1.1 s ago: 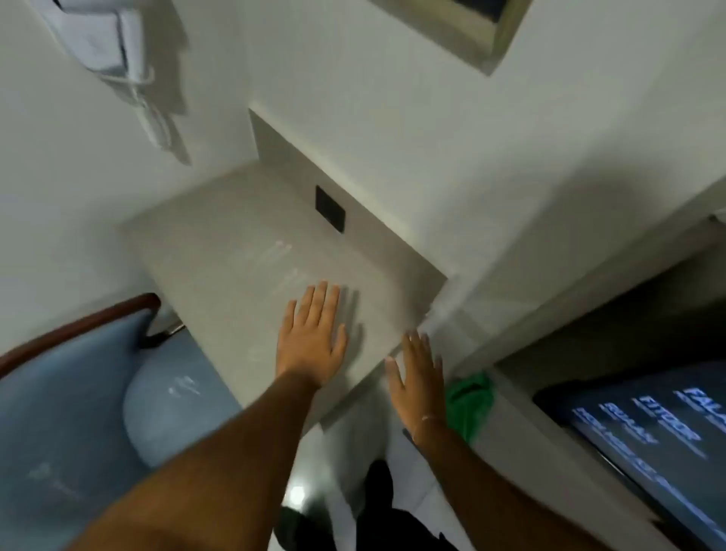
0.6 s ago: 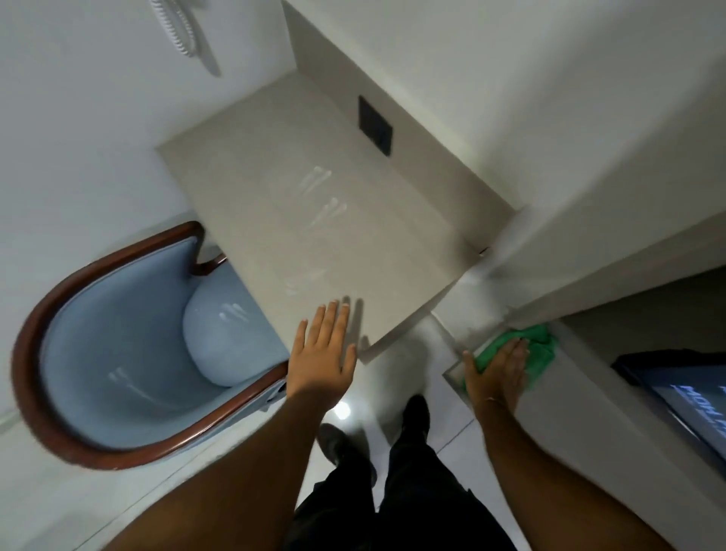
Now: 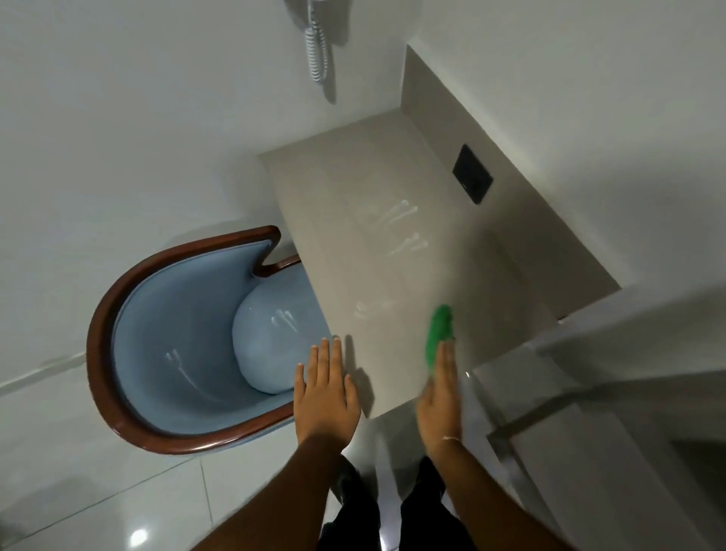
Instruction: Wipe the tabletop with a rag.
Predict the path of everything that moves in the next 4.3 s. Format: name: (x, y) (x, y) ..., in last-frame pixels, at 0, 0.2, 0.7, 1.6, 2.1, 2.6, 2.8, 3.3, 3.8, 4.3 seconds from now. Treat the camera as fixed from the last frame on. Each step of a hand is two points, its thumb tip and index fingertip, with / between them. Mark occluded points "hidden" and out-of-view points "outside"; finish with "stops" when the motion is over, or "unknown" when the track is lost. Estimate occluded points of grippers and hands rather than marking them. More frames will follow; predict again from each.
green rag: (439, 335) (369, 336) (421, 259) (409, 193) (374, 267) (349, 162) (376, 135) (454, 225) (485, 271) (349, 276)
left hand: (346, 375)/(331, 339) (323, 373)/(308, 340) (318, 355)/(305, 328) (342, 290)/(323, 272) (331, 266)/(311, 253) (339, 240)/(319, 224) (342, 240)/(321, 223) (342, 243)/(322, 226) (343, 241)/(326, 228) (260, 325)/(241, 300)
right hand: (430, 383)/(440, 342) (341, 360)/(351, 328) (415, 260)/(430, 239) (399, 202)/(402, 181) (348, 303)/(346, 271) (331, 177)/(327, 159) (366, 143)/(368, 126) (438, 244)/(457, 220) (479, 285)/(494, 270) (352, 283)/(351, 273)

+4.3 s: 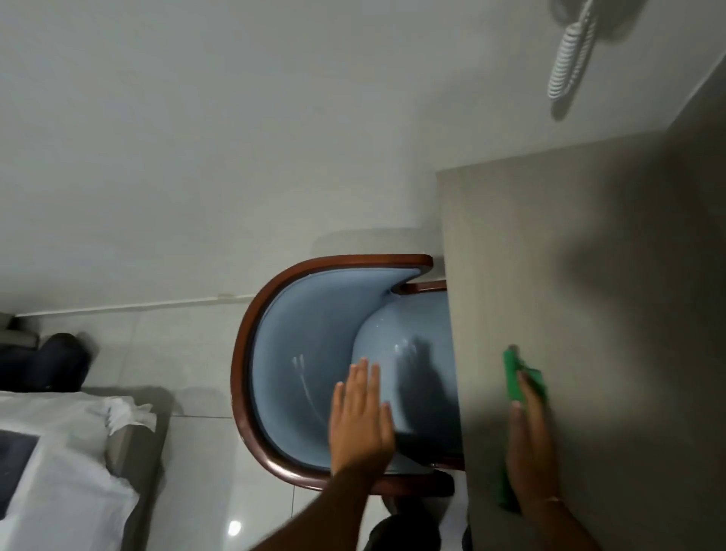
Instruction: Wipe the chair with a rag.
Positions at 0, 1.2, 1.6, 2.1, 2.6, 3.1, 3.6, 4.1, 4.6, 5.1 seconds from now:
green rag: (521, 415) (309, 410) (397, 458) (316, 402) (393, 384) (376, 348) (396, 380) (445, 326) (372, 386) (467, 344)
left hand: (385, 401)/(372, 362) (254, 337)/(247, 310) (252, 335)/(245, 308) (252, 339)/(246, 310) (302, 407)/(300, 373) (295, 402)/(295, 370) stops
right hand: (516, 404)/(515, 379) (296, 390)/(317, 377) (385, 436)/(396, 444) (305, 384)/(315, 382) (402, 364)/(397, 370) (358, 359)/(354, 344) (388, 399)/(381, 382) (428, 336)/(442, 320) (359, 402)/(352, 389) (450, 353)/(470, 338)

